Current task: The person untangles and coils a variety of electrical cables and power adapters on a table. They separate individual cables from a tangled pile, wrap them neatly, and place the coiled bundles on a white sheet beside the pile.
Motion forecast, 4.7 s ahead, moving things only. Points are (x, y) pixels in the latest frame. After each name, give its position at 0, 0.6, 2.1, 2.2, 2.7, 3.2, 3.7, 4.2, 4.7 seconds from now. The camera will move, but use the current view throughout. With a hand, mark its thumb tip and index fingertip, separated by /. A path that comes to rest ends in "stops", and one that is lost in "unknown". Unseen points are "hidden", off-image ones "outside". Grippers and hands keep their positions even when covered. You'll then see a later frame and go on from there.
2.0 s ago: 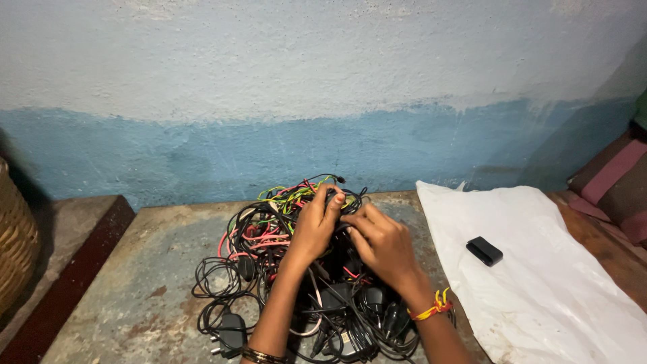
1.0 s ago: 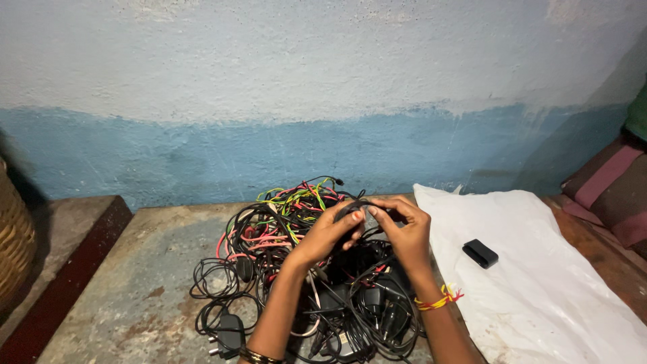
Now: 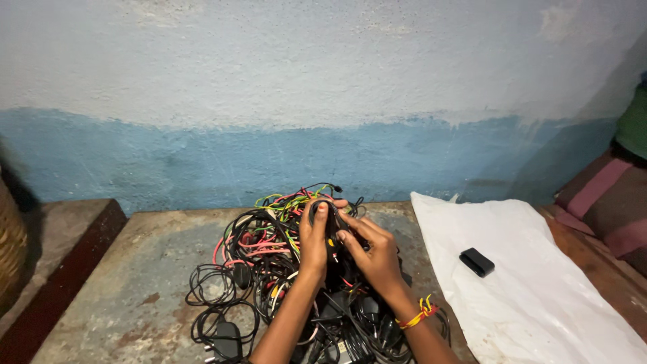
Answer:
black RCA cable with yellow, red and white plugs: (331, 229) (321, 230) (320, 228) (319, 229) (321, 230) (308, 230) (255, 224) (246, 226) (227, 219)
left hand: (321, 206)/(332, 205) (301, 204)/(316, 205) (303, 202)/(317, 197) (304, 202)/(317, 198) (308, 203)/(320, 199) (285, 199)/(299, 197) (224, 200)/(237, 193) (203, 202)/(218, 195) (207, 198)/(212, 194)
right hand: (343, 234)/(343, 213) (338, 239)/(334, 223) (337, 246)/(341, 230) (336, 246)/(339, 229) (336, 248)/(340, 231) (334, 244)/(337, 242) (331, 248)/(340, 246) (352, 230)/(354, 223) (327, 252)/(326, 242)

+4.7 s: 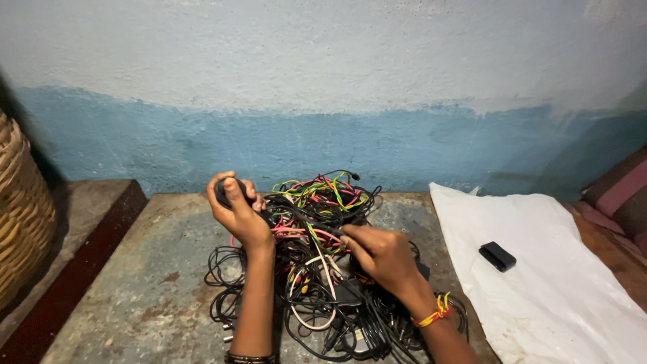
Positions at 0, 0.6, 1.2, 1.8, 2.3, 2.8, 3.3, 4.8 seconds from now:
black RCA cable with yellow, red and white plugs: (246, 202) (271, 200) (355, 219) (358, 227) (355, 226) (322, 215) (276, 210) (253, 208)
left hand: (227, 181)/(231, 177) (269, 177)/(269, 178) (359, 206)/(366, 212) (370, 234)/(370, 230) (364, 216)/(369, 223) (291, 180)/(313, 183) (237, 180)/(259, 178) (207, 187)/(228, 183)
right hand: (345, 240)/(344, 229) (330, 266)/(332, 257) (373, 222)/(373, 217) (373, 221)/(380, 225) (373, 222)/(374, 233) (351, 243)/(355, 207) (352, 248)/(352, 216) (393, 211)/(390, 198)

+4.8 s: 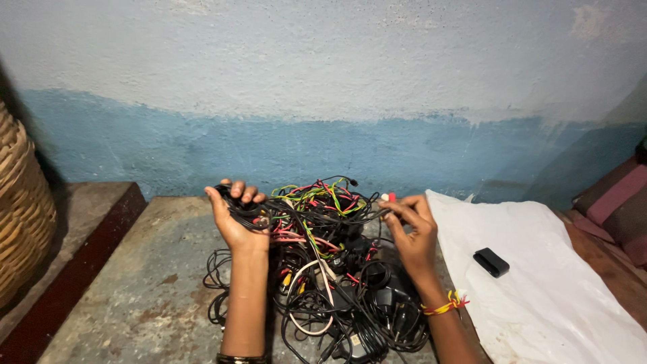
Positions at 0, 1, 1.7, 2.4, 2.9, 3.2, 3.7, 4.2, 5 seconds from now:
black RCA cable with yellow, red and white plugs: (249, 211) (278, 214) (279, 205) (360, 233) (356, 235) (345, 228) (347, 226) (355, 219) (368, 222)
left hand: (204, 191)/(224, 186) (243, 187)/(259, 184) (287, 183)/(278, 184) (375, 238)/(375, 229) (366, 228)/(371, 232) (349, 207)/(357, 205) (350, 209)/(360, 206) (371, 220)/(368, 200) (384, 239)/(378, 227)
right hand: (387, 214)/(383, 202) (331, 245)/(328, 227) (325, 267)/(334, 260) (369, 227)/(374, 222) (378, 216)/(378, 212) (353, 226)/(357, 215) (334, 254)/(346, 208) (349, 243)/(353, 213) (411, 200)/(403, 196)

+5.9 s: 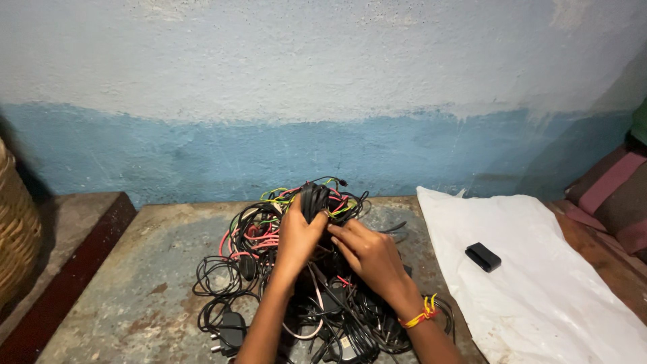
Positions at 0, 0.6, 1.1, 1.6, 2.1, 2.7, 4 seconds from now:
black RCA cable with yellow, red and white plugs: (314, 207) (311, 213) (381, 275) (314, 216) (319, 221) (353, 239) (345, 213)
left hand: (325, 210)/(316, 197) (307, 222)/(299, 202) (379, 264)/(384, 263) (316, 222)/(305, 216) (309, 222)/(311, 214) (340, 251)/(351, 238) (341, 213)/(336, 202)
right hand: (336, 241)/(332, 226) (407, 198)/(403, 188) (407, 199)/(400, 193) (343, 238)/(346, 236) (330, 252)/(338, 245) (357, 238)/(357, 233) (357, 223)/(356, 217)

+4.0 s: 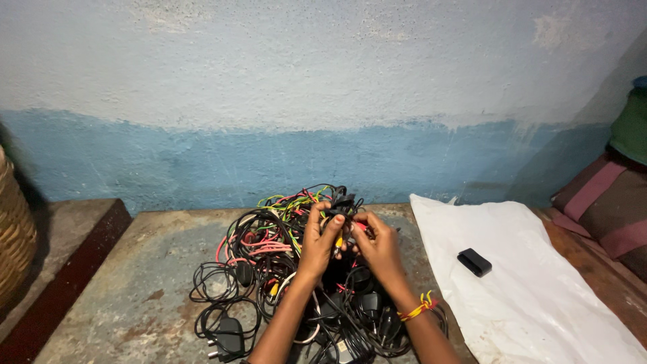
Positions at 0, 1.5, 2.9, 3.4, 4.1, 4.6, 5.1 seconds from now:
black RCA cable with yellow, red and white plugs: (343, 217) (337, 213) (352, 215) (357, 214) (353, 215) (347, 215) (354, 213)
left hand: (339, 217)/(334, 207) (331, 210)/(334, 207) (347, 229)/(345, 207) (352, 225)/(353, 209) (350, 227)/(351, 211) (340, 226)/(343, 210) (346, 227)/(345, 206)
right hand: (355, 227)/(353, 221) (345, 242)/(342, 230) (359, 235)/(368, 227) (367, 230)/(371, 223) (362, 229)/(365, 221) (354, 235)/(357, 226) (359, 233)/(369, 225)

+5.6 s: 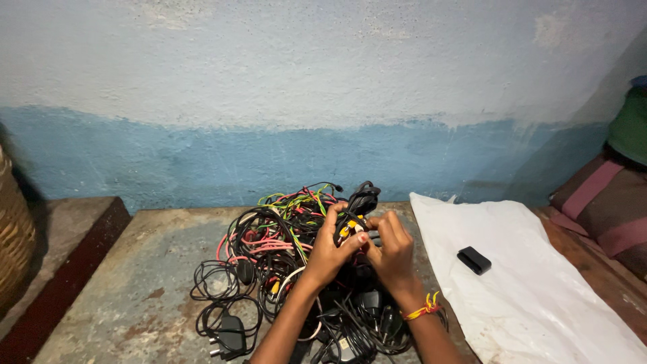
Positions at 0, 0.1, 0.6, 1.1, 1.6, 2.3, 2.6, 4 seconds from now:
black RCA cable with yellow, red and white plugs: (357, 213) (355, 214) (351, 213) (362, 212) (357, 207) (350, 211) (350, 213) (468, 222)
left hand: (365, 236)/(349, 205) (355, 230)/(348, 210) (333, 215)/(345, 210) (355, 237)/(353, 206) (356, 227)/(344, 202) (341, 219)/(344, 206) (342, 223)/(352, 222) (455, 280)/(443, 243)
right hand: (363, 233)/(372, 225) (361, 232)/(370, 225) (358, 236)/(363, 227) (371, 231)/(378, 224) (370, 231)/(371, 227) (362, 225)/(361, 217) (366, 222)/(364, 217) (468, 231)/(476, 212)

